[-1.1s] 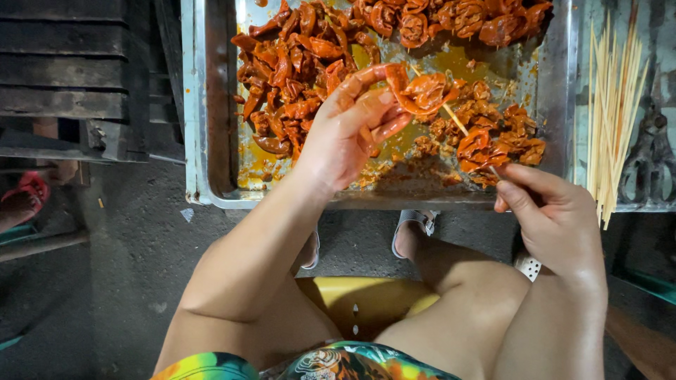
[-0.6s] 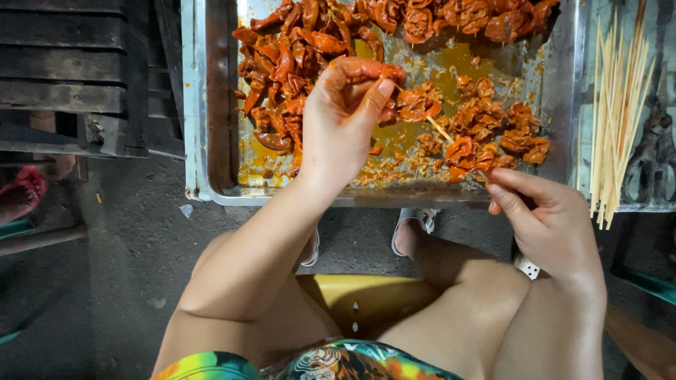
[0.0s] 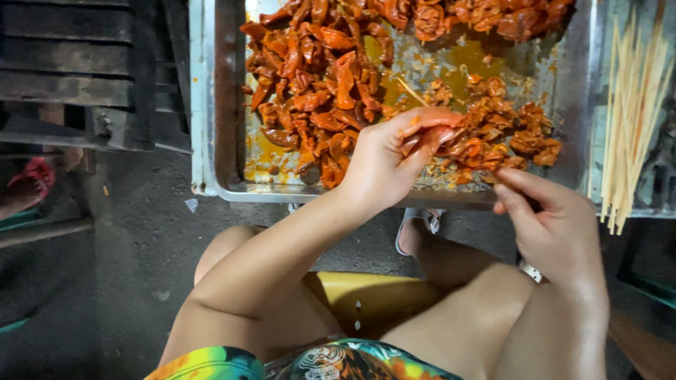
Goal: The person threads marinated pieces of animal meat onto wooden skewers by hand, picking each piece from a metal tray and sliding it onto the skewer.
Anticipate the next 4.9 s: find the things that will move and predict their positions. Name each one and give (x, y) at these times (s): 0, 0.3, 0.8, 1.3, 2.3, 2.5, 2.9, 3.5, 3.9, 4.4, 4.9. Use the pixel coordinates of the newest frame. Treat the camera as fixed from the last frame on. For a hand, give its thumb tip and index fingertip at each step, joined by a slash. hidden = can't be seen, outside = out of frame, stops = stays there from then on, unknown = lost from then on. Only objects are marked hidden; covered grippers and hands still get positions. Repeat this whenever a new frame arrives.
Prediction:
wooden skewer with meat: (449, 129) (478, 118) (472, 123) (443, 132) (442, 132) (443, 131) (436, 134) (439, 131) (439, 131) (441, 130) (435, 134)
folded orange marinated meat piece: (463, 141) (480, 125) (473, 125) (443, 135) (441, 135) (442, 134) (434, 136) (437, 132) (437, 132) (439, 131) (432, 136)
left hand: (442, 133)/(455, 117) (303, 98)/(314, 86) (295, 101)/(288, 91) (348, 91)/(358, 76) (309, 100)/(307, 96) (321, 94)/(316, 80) (351, 91)/(348, 76) (341, 121)/(345, 113) (347, 100)/(342, 85) (357, 136)/(357, 124) (354, 90)/(358, 81)
right hand: (503, 191)/(504, 173) (520, 185)/(522, 167) (515, 186)/(516, 167) (496, 191)/(493, 173) (496, 192)/(493, 174) (496, 192)/(493, 174) (491, 192)/(489, 173) stops

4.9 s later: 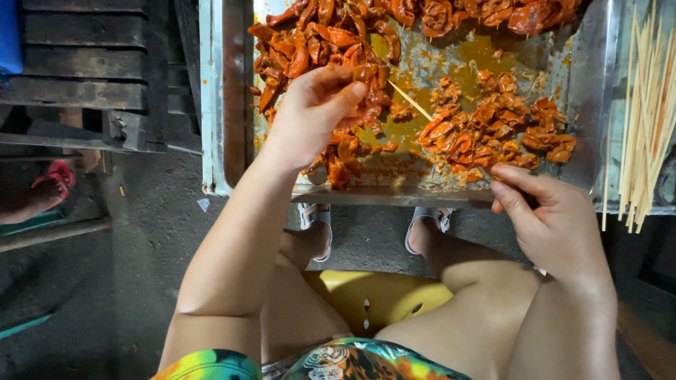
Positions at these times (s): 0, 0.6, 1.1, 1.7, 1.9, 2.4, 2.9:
orange marinated meat strip: hidden hidden hidden hidden hidden (283, 23) (363, 97)
left hand: (357, 85)/(361, 76) (289, 80)/(295, 66) (322, 106)/(328, 91) (297, 92)/(284, 80) (250, 59)/(244, 37) (277, 29)/(282, 15) (360, 81)/(368, 63)
right hand: (498, 187)/(497, 169) (502, 187)/(500, 169) (500, 185)/(498, 169) (499, 184)/(497, 165) (501, 185)/(498, 167) (496, 180)/(494, 162) (487, 181)/(482, 163)

